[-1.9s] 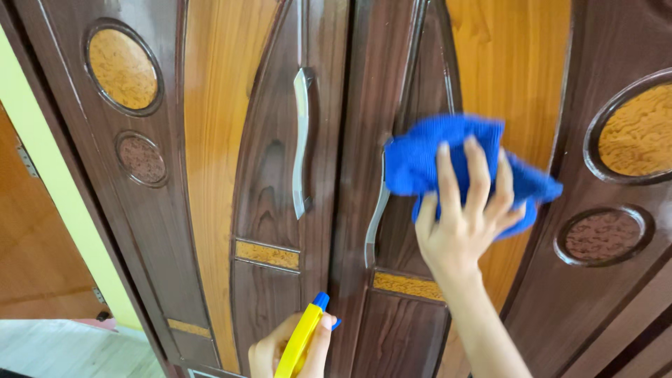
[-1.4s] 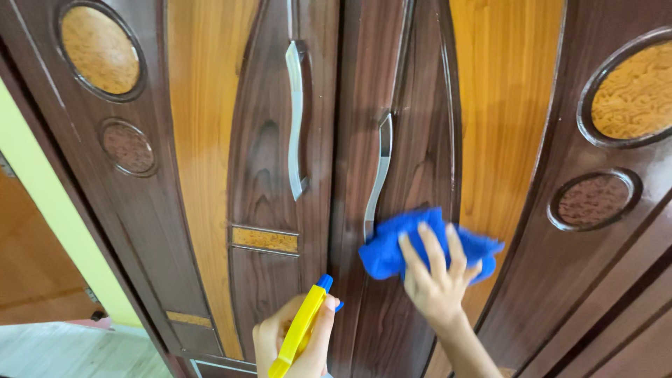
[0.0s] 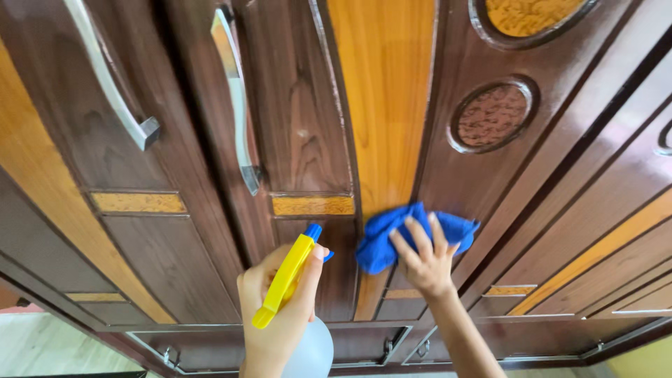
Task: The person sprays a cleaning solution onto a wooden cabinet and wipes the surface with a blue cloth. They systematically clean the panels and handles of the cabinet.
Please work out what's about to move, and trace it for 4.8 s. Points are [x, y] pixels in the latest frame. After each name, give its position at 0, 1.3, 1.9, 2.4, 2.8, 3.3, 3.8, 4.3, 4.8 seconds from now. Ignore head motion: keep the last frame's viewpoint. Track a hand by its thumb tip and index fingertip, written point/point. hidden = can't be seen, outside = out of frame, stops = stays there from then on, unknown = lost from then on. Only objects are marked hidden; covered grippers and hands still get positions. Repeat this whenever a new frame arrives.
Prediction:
white spray bottle with yellow and blue trigger head: [297, 315] [402, 307] [380, 331] [319, 338] [258, 353] [212, 353] [202, 358] [188, 368] [183, 358]
blue cloth: [413, 236] [529, 149] [478, 195] [411, 249] [406, 207] [278, 234] [367, 249] [267, 244] [290, 267]
left hand: [319, 252]/[325, 258] [417, 250]/[417, 257] [389, 266]/[389, 274] [325, 268]/[326, 279] [269, 285]/[268, 298] [219, 288]/[220, 294] [215, 290]/[222, 302] [197, 300]/[207, 305] [192, 295]/[203, 297]
right hand: [401, 243]/[391, 231] [508, 177]/[524, 139] [465, 211]/[459, 186] [399, 260]/[390, 247] [392, 223]/[391, 196] [273, 246]/[253, 231] [351, 260]/[343, 230] [257, 260]/[237, 235] [283, 285]/[263, 270]

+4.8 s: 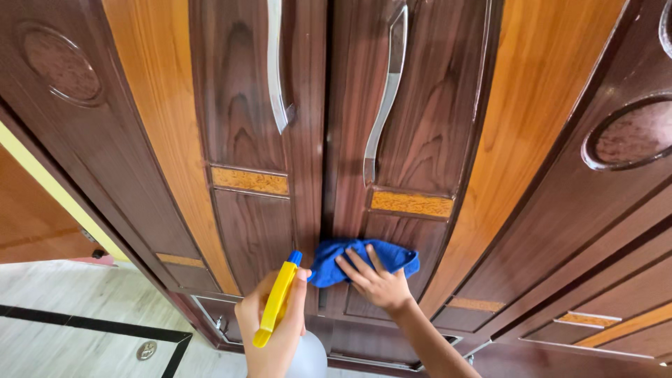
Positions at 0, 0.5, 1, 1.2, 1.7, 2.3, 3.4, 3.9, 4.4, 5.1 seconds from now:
white spray bottle with yellow and blue trigger head: [291, 331] [307, 331] [348, 338] [368, 335] [404, 335] [447, 343] [455, 354] [414, 368] [358, 362] [298, 344]
blue cloth: [363, 260] [460, 191] [436, 274] [516, 197] [457, 297] [574, 237] [506, 250] [475, 269] [528, 205] [357, 298]
left hand: [301, 274]/[307, 278] [319, 274]/[325, 280] [368, 281]/[368, 292] [389, 277]/[387, 284] [420, 277]/[417, 282] [456, 286]/[452, 291] [462, 291]/[457, 299] [420, 300]/[417, 309] [370, 294]/[368, 301] [313, 286]/[310, 291]
right hand: [353, 277]/[339, 260] [432, 206]/[443, 185] [425, 285]/[416, 265] [487, 207]/[508, 185] [445, 310]/[440, 293] [534, 256]/[570, 232] [486, 264]/[491, 243] [460, 276]/[451, 262] [496, 210]/[532, 189] [363, 311]/[337, 296]

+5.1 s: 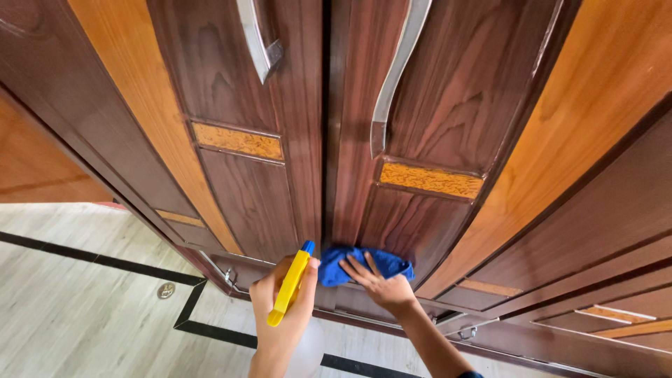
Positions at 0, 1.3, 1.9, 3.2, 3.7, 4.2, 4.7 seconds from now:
white spray bottle with yellow and blue trigger head: [294, 320] [388, 349] [442, 350] outside [286, 362] [308, 351] [335, 360]
blue cloth: [364, 266] [495, 264] [527, 266] [405, 297] [359, 263] [391, 229] [461, 263]
left hand: [313, 260]/[311, 265] [407, 287]/[407, 291] [458, 288]/[453, 296] [345, 316]/[349, 321] [296, 298]/[298, 303] [324, 289]/[325, 293] [356, 297]/[355, 302]
right hand: [370, 279]/[344, 262] [487, 279]/[475, 256] [501, 275]/[509, 260] [409, 301]/[381, 300] [360, 275]/[329, 258] [378, 244]/[362, 224] [457, 275]/[434, 255]

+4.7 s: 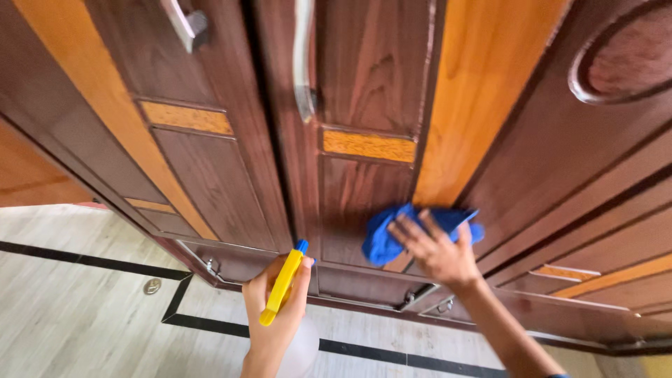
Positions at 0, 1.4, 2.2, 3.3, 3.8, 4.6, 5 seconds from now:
white spray bottle with yellow and blue trigger head: [289, 319] [387, 328] [391, 335] [270, 336] [211, 262] outside hidden
blue cloth: [418, 231] [654, 131] [476, 276] [335, 254] [311, 156] [324, 118] hidden
left hand: [308, 261]/[309, 267] [403, 269]/[402, 270] [401, 273]/[399, 279] [277, 282]/[279, 286] [236, 238]/[235, 238] outside/[23, 77] unknown
right hand: [416, 243]/[392, 225] [601, 159]/[662, 111] [483, 291]/[461, 271] [335, 266]/[307, 255] [311, 176]/[274, 134] [293, 111]/[295, 30] unknown

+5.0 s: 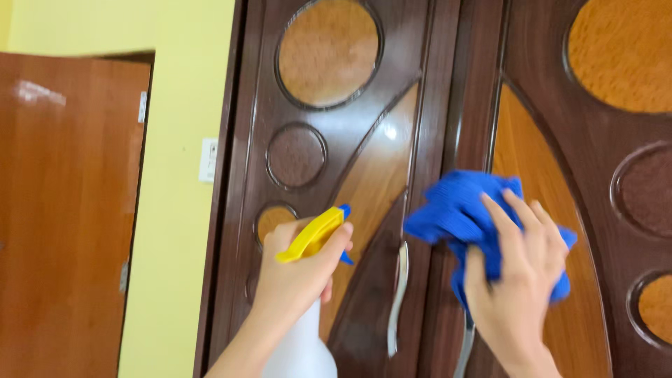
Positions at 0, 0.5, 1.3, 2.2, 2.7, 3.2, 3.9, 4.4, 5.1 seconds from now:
white spray bottle with yellow and blue trigger head: [302, 320] [277, 197] [246, 125] [229, 128] [214, 124] [223, 113] [263, 111] [261, 110] [233, 112]
blue cloth: [488, 233] [417, 152] [416, 150] [368, 29] [274, 62] [287, 40] outside [416, 17] [314, 83]
left hand: [346, 229]/[345, 243] [313, 85]/[311, 92] [260, 13]/[259, 21] [241, 11]/[238, 18] [218, 10]/[219, 15] outside/[229, 1] outside/[276, 2] outside outside
right hand: [477, 250]/[487, 202] [400, 166]/[408, 123] [399, 167]/[406, 125] [341, 32]/outside [252, 79]/[249, 57] [264, 52]/[261, 24] outside [391, 15]/outside [288, 101]/[285, 90]

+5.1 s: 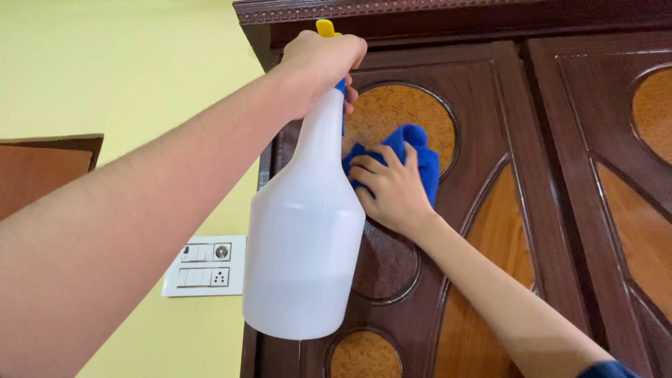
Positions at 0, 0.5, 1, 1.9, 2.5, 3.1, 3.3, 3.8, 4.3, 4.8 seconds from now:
white spray bottle with yellow and blue trigger head: [309, 208] [311, 208] [301, 218] [354, 232] [312, 239] [324, 243] [307, 243] [242, 241] [242, 339] outside
blue cloth: [397, 168] [471, 144] [360, 160] [480, 148] [276, 202] [518, 141] [515, 133] [452, 93] [389, 113] [324, 209]
left hand: [350, 63]/[345, 68] [357, 60]/[349, 63] [348, 83]/[343, 87] [400, 94]/[394, 100] [364, 103]/[356, 111] [369, 105]/[363, 111] [354, 107]/[348, 110] [291, 107]/[286, 110] [289, 219]/[289, 227] [284, 264]/[293, 274]
right hand: [360, 190]/[355, 177] [447, 148]/[448, 115] [328, 178]/[326, 149] [450, 150]/[466, 117] [264, 216]/[251, 182] [493, 147]/[504, 110] [488, 132]/[511, 101] [424, 96]/[439, 63] [369, 125]/[363, 92] [313, 231]/[293, 197]

